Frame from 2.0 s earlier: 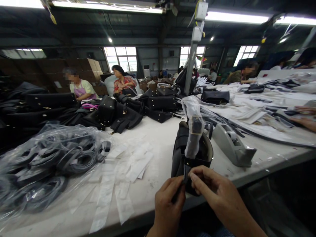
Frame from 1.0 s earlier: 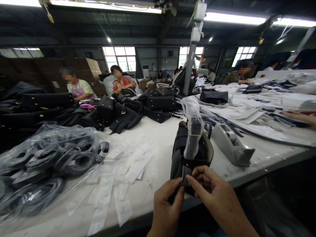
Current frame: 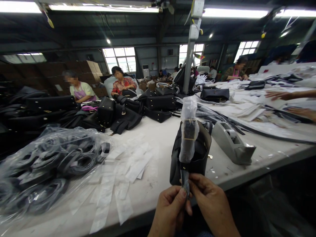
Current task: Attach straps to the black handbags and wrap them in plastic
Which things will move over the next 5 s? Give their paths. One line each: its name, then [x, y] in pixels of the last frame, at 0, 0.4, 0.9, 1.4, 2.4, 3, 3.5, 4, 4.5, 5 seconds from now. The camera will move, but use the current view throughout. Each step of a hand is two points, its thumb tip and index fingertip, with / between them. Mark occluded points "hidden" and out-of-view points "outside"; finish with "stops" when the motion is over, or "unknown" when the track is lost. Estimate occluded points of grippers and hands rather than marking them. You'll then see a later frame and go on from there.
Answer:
black handbag with plastic-wrapped handle: [191, 155] [189, 156] [189, 154] [191, 159] [183, 141] [186, 140] [189, 146] [191, 143] [195, 145] [198, 144]
small clear plastic sleeve: hidden hidden hidden hidden hidden hidden hidden hidden [148, 154] [164, 160]
left hand: [184, 187]/[189, 197] [184, 188]/[189, 205] [182, 185]/[185, 201] [191, 185]/[192, 191] [168, 169]/[163, 157] [170, 163]/[172, 159] [178, 185]/[177, 162] [155, 149]/[152, 148] [156, 141]/[155, 141] [159, 163]/[163, 164]
right hand: [187, 180]/[184, 179] [184, 181]/[182, 182] [182, 175]/[173, 182] [196, 102]/[182, 112] [188, 88]/[191, 93] [178, 157]/[177, 152] [175, 169]/[171, 166] [176, 162]/[173, 171] [179, 164]/[175, 173] [181, 164]/[173, 168]

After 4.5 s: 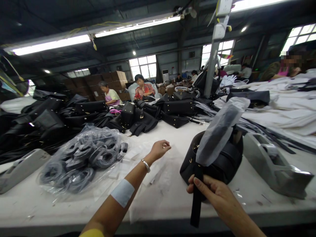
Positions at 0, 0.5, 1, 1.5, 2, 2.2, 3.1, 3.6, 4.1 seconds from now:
small clear plastic sleeve: [162, 160] [176, 169] [180, 170] [174, 196] [163, 218] [163, 218] [189, 177] [192, 172] [198, 170]
left hand: [171, 147]/[170, 147] [171, 171]/[175, 173] [180, 175]/[180, 170] [177, 197]/[173, 199] [171, 212]/[170, 203] [172, 207]/[173, 203] [190, 174]/[189, 171] [191, 168]/[193, 169] [194, 177]/[200, 170]
right hand: [193, 177]/[188, 186] [194, 177]/[186, 180] [189, 178]/[182, 176] [193, 183]/[187, 188] [193, 173]/[187, 173] [188, 177]/[183, 176] [195, 172]/[196, 184] [197, 167]/[197, 178] [199, 169]/[195, 172]

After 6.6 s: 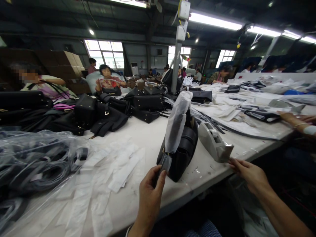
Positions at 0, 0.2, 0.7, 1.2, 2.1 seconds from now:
black handbag with plastic-wrapped handle: [179, 147] [178, 147] [178, 146] [177, 146] [170, 149]
small clear plastic sleeve: [165, 166] [165, 165] [164, 166] [163, 172] [165, 177]
left hand: [164, 171]/[165, 169] [164, 172]/[165, 169] [164, 174]/[165, 171] [164, 174]/[166, 184] [165, 177]/[167, 188]
right hand: [227, 159]/[229, 160] [212, 169]/[210, 169] [165, 165]/[166, 173] [164, 169]/[162, 169] [167, 166]/[155, 176]

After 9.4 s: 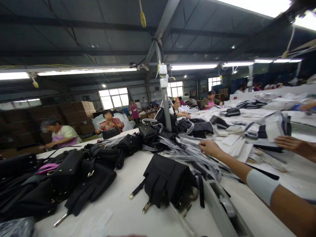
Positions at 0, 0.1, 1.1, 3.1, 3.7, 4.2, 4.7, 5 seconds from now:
black strap in plastic sleeve: [198, 146] [195, 149] [162, 192] hidden hidden outside outside outside
right hand: [197, 147]/[198, 146] [193, 148]/[195, 149] [219, 196]/[206, 184] unknown

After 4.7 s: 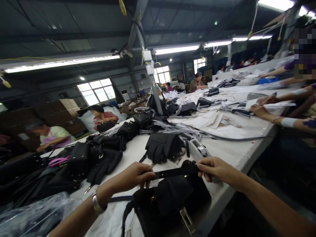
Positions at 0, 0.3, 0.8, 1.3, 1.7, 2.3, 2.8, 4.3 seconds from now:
black strap in plastic sleeve: [156, 175] [157, 177] [167, 177] [138, 170] [138, 170] [138, 170] [138, 170] [175, 184]
black handbag with gold clasp: [172, 201] [172, 201] [172, 201] [176, 198] [177, 197] [175, 204] [172, 206] [175, 208]
left hand: [156, 174]/[150, 182] [162, 174]/[162, 177] [180, 171]/[170, 183] [168, 185]/[178, 179] [167, 188]/[177, 182] [158, 194]/[167, 188] [157, 190]/[165, 185] [181, 175]/[170, 189]
right hand: [196, 166]/[197, 174] [200, 166]/[199, 172] [199, 168]/[192, 171] [206, 177]/[200, 178] [194, 181]/[190, 157] [192, 185]/[194, 172] [192, 189]/[193, 172] [199, 178]/[194, 189]

